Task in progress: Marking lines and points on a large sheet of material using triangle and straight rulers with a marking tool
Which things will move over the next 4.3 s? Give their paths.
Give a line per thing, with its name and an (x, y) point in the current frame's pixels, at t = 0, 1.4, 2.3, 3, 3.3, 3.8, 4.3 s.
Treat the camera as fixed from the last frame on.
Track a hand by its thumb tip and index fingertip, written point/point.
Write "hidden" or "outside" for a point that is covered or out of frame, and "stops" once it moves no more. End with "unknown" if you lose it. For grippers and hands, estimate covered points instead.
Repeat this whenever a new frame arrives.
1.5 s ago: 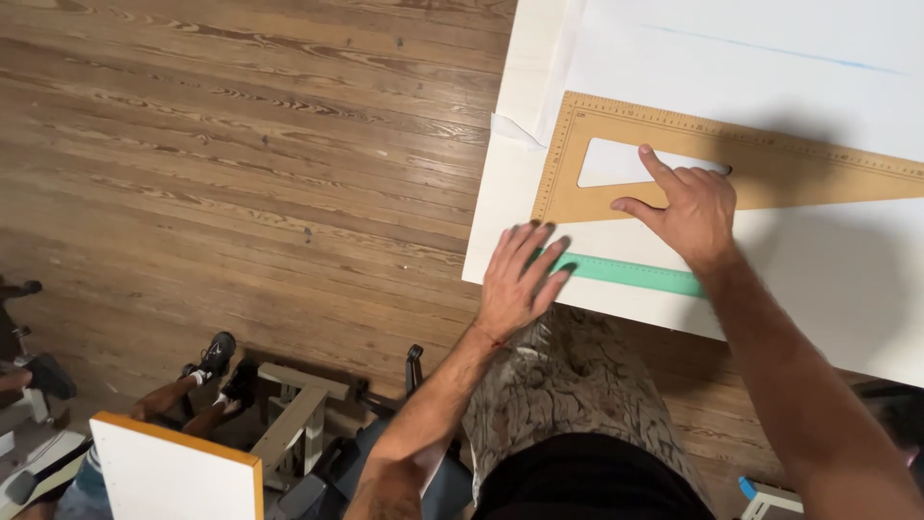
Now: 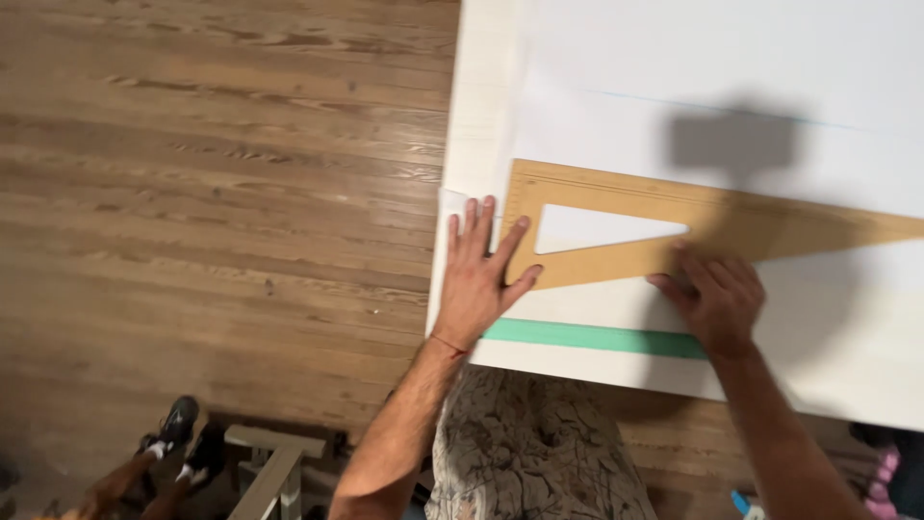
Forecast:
wooden triangle ruler: (671, 208) (689, 198) (682, 202) (677, 201) (678, 204) (676, 208) (801, 222)
blue tailor's chalk: hidden (739, 163) (650, 146) (648, 148) (650, 145) (666, 146) (794, 152)
left hand: (544, 267)/(530, 216) (550, 258)/(538, 207) (549, 258)/(534, 208) (548, 258)/(534, 208) (548, 259)/(533, 210) (547, 262)/(532, 212) (655, 285)/(638, 226)
right hand: (655, 276)/(679, 246) (734, 177)/(747, 138) (645, 145)/(642, 142) (637, 145)/(640, 145) (637, 145)/(640, 146) (659, 135)/(661, 138) (788, 146)/(786, 149)

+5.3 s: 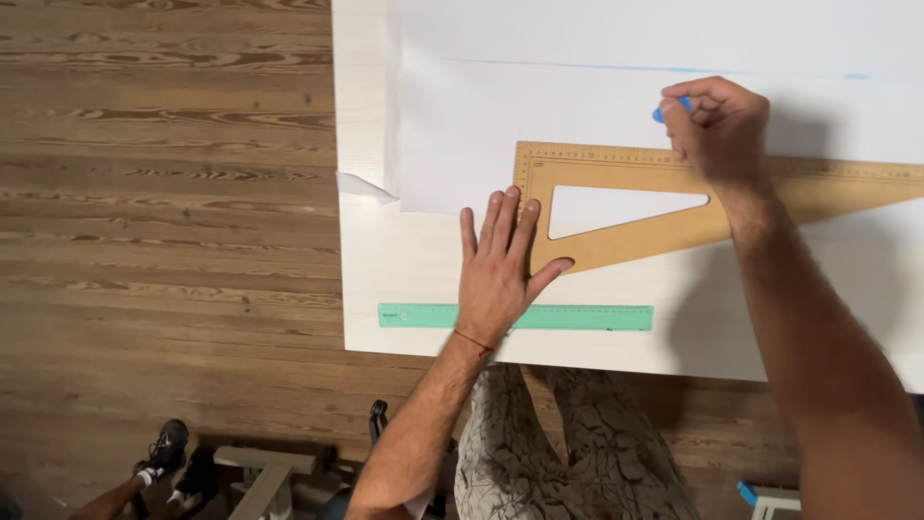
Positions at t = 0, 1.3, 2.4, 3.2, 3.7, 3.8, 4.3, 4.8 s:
wooden triangle ruler: (690, 179) (687, 181) (690, 187) (840, 186) (837, 185) (841, 188) (846, 184) (834, 185)
blue tailor's chalk: (671, 108) (657, 127) (665, 134) (872, 123) (861, 129) (865, 133) (859, 113) (792, 120)
left hand: (570, 263)/(532, 202) (578, 268)/(532, 200) (582, 269)/(537, 203) (715, 277)/(660, 207) (717, 276)/(659, 205) (719, 276)/(660, 205) (717, 273)/(666, 201) (712, 271)/(659, 202)
right hand: (664, 104)/(665, 98) (647, 139)/(642, 132) (658, 136)/(659, 130) (864, 121)/(863, 120) (855, 125)/(855, 125) (860, 126)/(859, 125) (844, 123)/(853, 105) (805, 104)/(795, 116)

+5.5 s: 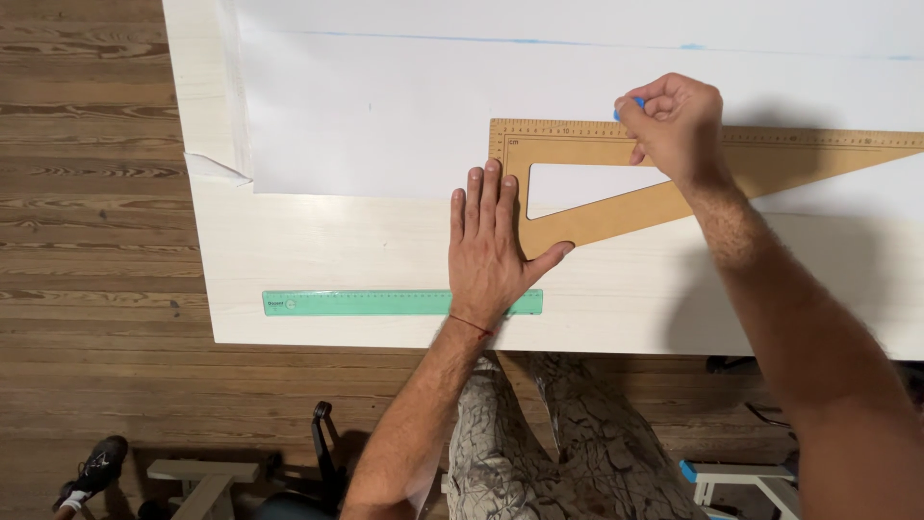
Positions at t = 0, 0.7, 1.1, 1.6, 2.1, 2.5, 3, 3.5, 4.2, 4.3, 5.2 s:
wooden triangle ruler: (650, 153) (646, 155) (659, 153) (771, 164) (799, 155) (796, 155) (800, 160) (800, 157) (795, 161) (796, 162) outside
blue tailor's chalk: (631, 107) (628, 98) (633, 97) (749, 121) (771, 114) (751, 114) (752, 113) (755, 112) (757, 106) (753, 112) (886, 125)
left hand: (573, 246)/(508, 175) (572, 246)/(510, 175) (576, 247)/(514, 175) (672, 255)/(612, 183) (700, 248)/(639, 181) (699, 247)/(642, 181) (701, 248)/(644, 180) (699, 247)/(641, 179) (696, 248)/(639, 181) (694, 249)/(639, 181) (827, 255)/(771, 185)
right hand: (621, 105)/(628, 113) (620, 98)/(633, 108) (635, 95)/(649, 105) (743, 110)/(758, 121) (762, 105)/(777, 118) (741, 108)/(754, 115) (742, 109)/(755, 117) (742, 112)/(756, 120) (738, 110)/(753, 117) (735, 115)/(751, 122) (876, 111)/(897, 122)

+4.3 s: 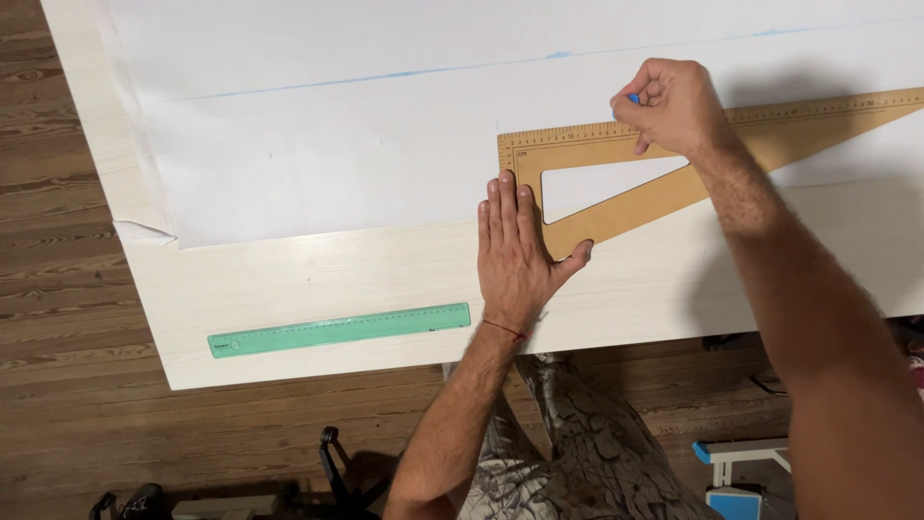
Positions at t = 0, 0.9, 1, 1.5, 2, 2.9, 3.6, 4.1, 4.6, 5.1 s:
wooden triangle ruler: (661, 146) (809, 127) (809, 123) (803, 125) (804, 121) (808, 126) (809, 126) (810, 128) (820, 127) outside
blue tailor's chalk: (631, 100) (767, 92) (764, 90) (762, 90) (765, 87) (768, 76) (759, 86) (756, 80) (809, 62) outside
left hand: (590, 241)/(521, 185) (719, 229)/(650, 170) (720, 229)/(650, 168) (701, 215)/(647, 169) (702, 216)/(652, 166) (718, 222)/(652, 162) (718, 224)/(650, 164) (717, 227)/(651, 166) (719, 228)/(657, 167) (837, 217)/(776, 151)
right hand: (617, 105)/(631, 110) (756, 79)/(776, 88) (753, 82)/(771, 90) (755, 82)/(769, 91) (755, 80)/(769, 87) (746, 83)/(748, 80) (738, 94)/(736, 92) (733, 94)/(732, 93) (789, 55)/(791, 54) outside

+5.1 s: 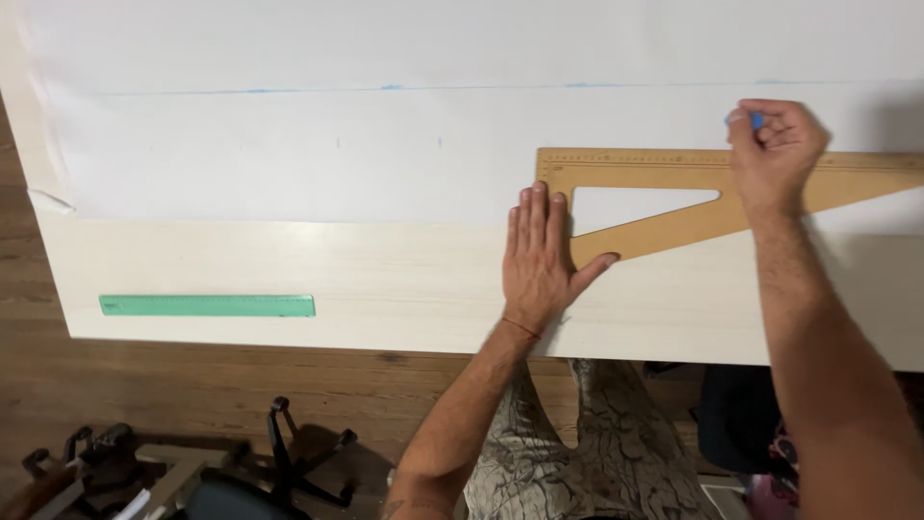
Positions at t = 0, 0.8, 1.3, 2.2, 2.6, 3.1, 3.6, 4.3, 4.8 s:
wooden triangle ruler: (699, 175) (719, 169) (720, 166) (712, 170) (704, 171) (699, 175) (695, 176) (715, 168) (810, 167)
blue tailor's chalk: (749, 120) (752, 117) (739, 104) (692, 119) (685, 128) (679, 133) (687, 132) (721, 137) (810, 136)
left hand: (611, 261)/(551, 194) (630, 255)/(570, 187) (634, 256)/(569, 188) (634, 255)/(569, 188) (631, 256)/(568, 189) (630, 256)/(567, 190) (631, 257)/(567, 190) (634, 258)/(572, 187) (725, 260)/(657, 191)
right hand: (736, 109)/(736, 108) (743, 108)/(741, 108) (720, 104)/(722, 96) (688, 127)/(683, 111) (685, 126)/(673, 126) (672, 135)/(662, 131) (674, 128)/(665, 126) (712, 126)/(707, 132) (803, 126)/(795, 130)

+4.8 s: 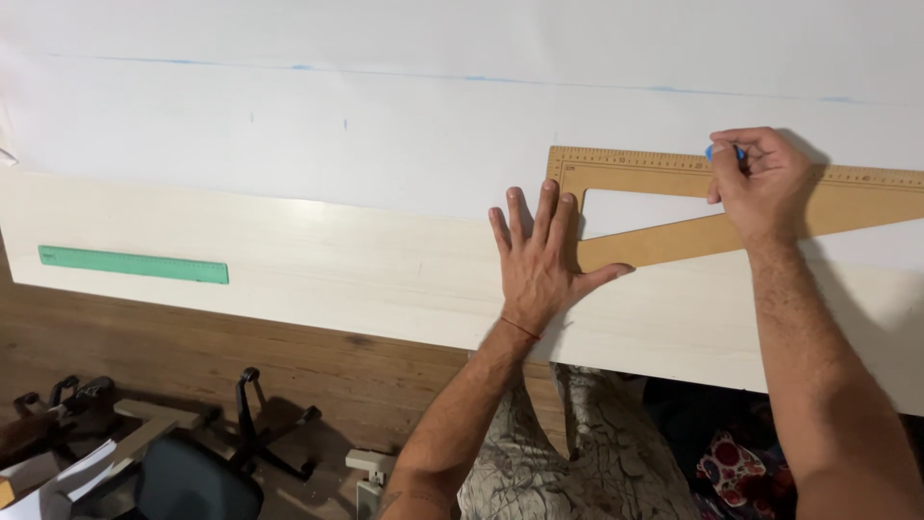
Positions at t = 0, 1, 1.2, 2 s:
blue tailor's chalk: (726, 153) (725, 149) (725, 152) (714, 139)
right hand: (720, 143)/(712, 146) (716, 143)/(710, 143) (715, 145)/(710, 143) (695, 139)/(694, 138)

